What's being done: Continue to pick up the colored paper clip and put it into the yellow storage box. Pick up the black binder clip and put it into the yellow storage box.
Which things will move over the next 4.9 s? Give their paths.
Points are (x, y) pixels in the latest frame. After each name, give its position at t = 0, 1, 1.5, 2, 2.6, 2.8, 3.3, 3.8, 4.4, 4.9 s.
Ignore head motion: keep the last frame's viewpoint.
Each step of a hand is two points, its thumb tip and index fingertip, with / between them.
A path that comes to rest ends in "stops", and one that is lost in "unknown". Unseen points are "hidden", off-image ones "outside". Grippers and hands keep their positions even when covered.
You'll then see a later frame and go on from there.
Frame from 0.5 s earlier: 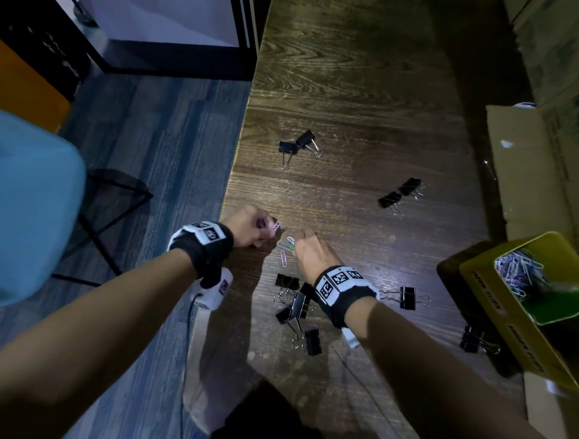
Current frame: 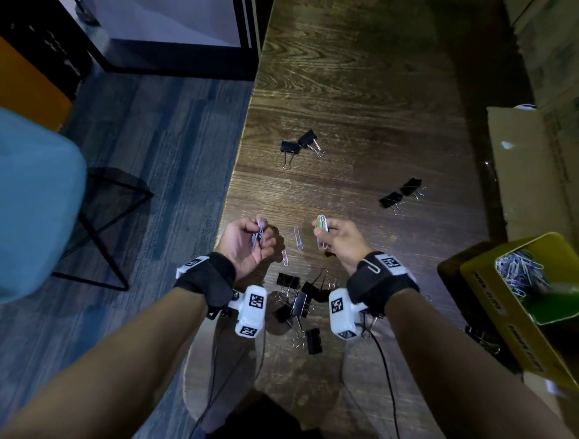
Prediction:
bunch of colored paper clips: (259, 232) hidden hidden (475, 232) hidden hidden hidden hidden hidden hidden
bunch of white and green paper clips: (322, 230) (304, 233) (350, 244) (548, 259) hidden hidden hidden hidden hidden hidden
black binder clip: (408, 297) (408, 297) (408, 297) (408, 297) (408, 297) (408, 297) (379, 277) (345, 254) (335, 277) (393, 244)
black binder clip: (476, 339) (476, 339) (476, 339) (476, 339) (476, 339) (476, 339) (447, 334) (414, 329) (370, 307) (442, 306)
left hand: (260, 231)/(263, 228) (288, 257)/(274, 251) (286, 256)/(274, 247) (477, 230)/(478, 236) (570, 260)/(560, 262) (520, 263)/(526, 266) (424, 320)/(435, 288) (362, 270)/(369, 260) (339, 308)/(343, 281) (396, 258)/(394, 252)
right hand: (316, 231)/(311, 227) (312, 244)/(309, 244) (340, 252)/(343, 259) (541, 258)/(558, 267) (553, 266)/(538, 262) (560, 299)/(553, 285) (465, 356)/(460, 329) (408, 335)/(405, 327) (374, 315)/(373, 301) (452, 303)/(459, 299)

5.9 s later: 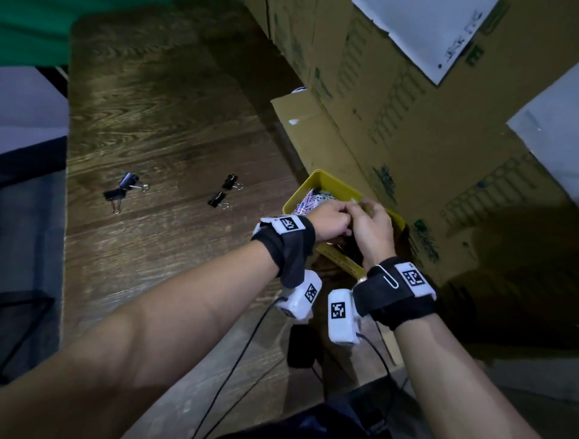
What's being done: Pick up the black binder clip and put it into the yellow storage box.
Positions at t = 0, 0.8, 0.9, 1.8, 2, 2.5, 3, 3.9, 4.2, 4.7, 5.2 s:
bunch of black binder clips: hidden (131, 334) (128, 332) (177, 311) (188, 308) (272, 263) (364, 232) hidden hidden hidden hidden
black binder clip: hidden hidden (136, 312) (166, 298) (183, 290) (208, 278) (346, 226) hidden hidden hidden hidden
pair of blue-black binder clips: (122, 188) (122, 188) (122, 188) (122, 188) (122, 188) (122, 188) (122, 188) (122, 188) (122, 188) (164, 187) (190, 248)
pair of black binder clips: (223, 191) (223, 191) (223, 191) (223, 191) (223, 191) (223, 191) (223, 191) (223, 191) (223, 191) (207, 200) (240, 245)
left hand: (347, 225)/(362, 219) (135, 329)/(153, 297) (137, 325)/(150, 298) (159, 321)/(155, 301) (187, 317)/(176, 273) (220, 279)/(215, 274) (358, 207)/(358, 206) (156, 233)/(156, 228) (134, 208)/(100, 183) (165, 199)/(166, 180) (196, 243)/(197, 245)
right hand: (347, 201)/(357, 194) (161, 369)/(135, 320) (159, 355)/(134, 318) (179, 320)/(192, 305) (189, 313)/(204, 300) (276, 254)/(288, 250) (360, 216)/(371, 221) (220, 210)/(221, 184) (183, 214)/(196, 168) (192, 202)/(211, 197) (226, 223)/(232, 231)

